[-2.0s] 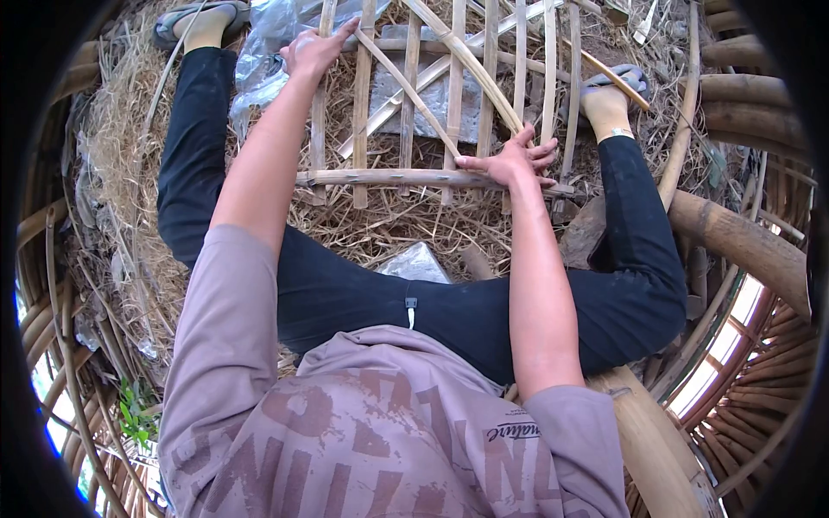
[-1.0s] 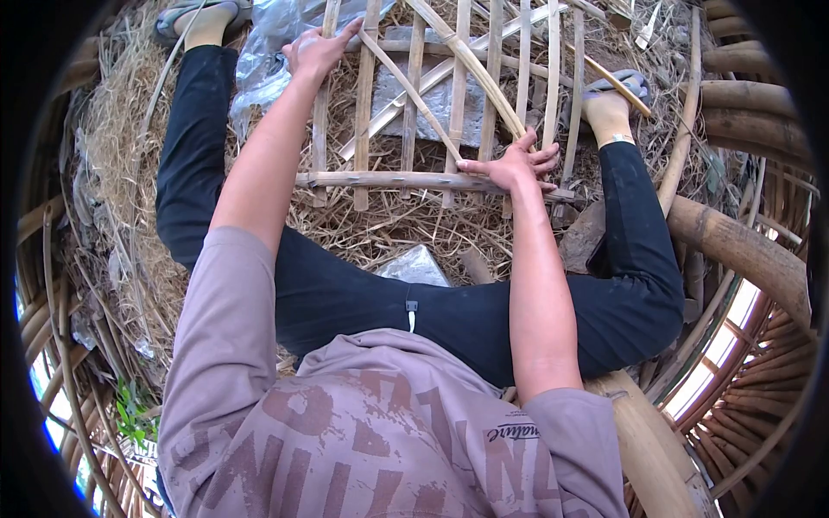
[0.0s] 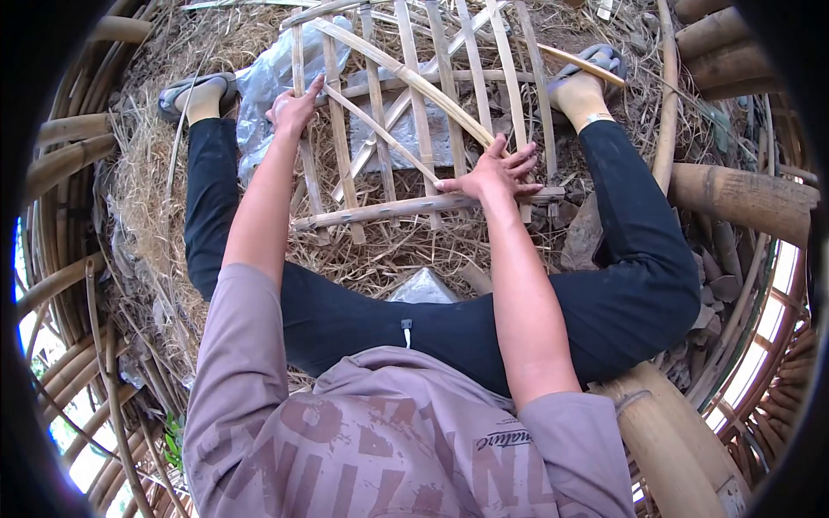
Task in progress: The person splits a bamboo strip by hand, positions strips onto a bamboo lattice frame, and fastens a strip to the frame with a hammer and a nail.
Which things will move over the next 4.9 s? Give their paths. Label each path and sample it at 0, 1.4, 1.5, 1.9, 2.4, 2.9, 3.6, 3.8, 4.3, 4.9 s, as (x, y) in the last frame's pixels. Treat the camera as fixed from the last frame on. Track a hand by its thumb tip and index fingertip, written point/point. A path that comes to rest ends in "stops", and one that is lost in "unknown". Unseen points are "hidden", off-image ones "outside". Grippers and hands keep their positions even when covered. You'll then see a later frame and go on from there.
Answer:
short thin bamboo strip: (383, 133) (382, 134) (381, 134) (374, 128) (381, 134) (381, 133) (383, 136) (381, 135) (380, 133) (364, 122)
left hand: (323, 80)/(303, 96) (366, 111)/(321, 82) (366, 111)/(321, 82) (366, 112)/(321, 81) (363, 113)/(316, 82) (362, 111)/(319, 82) (367, 110)/(317, 82) (366, 111)/(317, 83) (364, 109)/(317, 83) (257, 118)/(245, 117)
right hand: (440, 187)/(507, 134) (440, 190)/(450, 102) (441, 190)/(427, 106) (439, 192)/(391, 141) stops

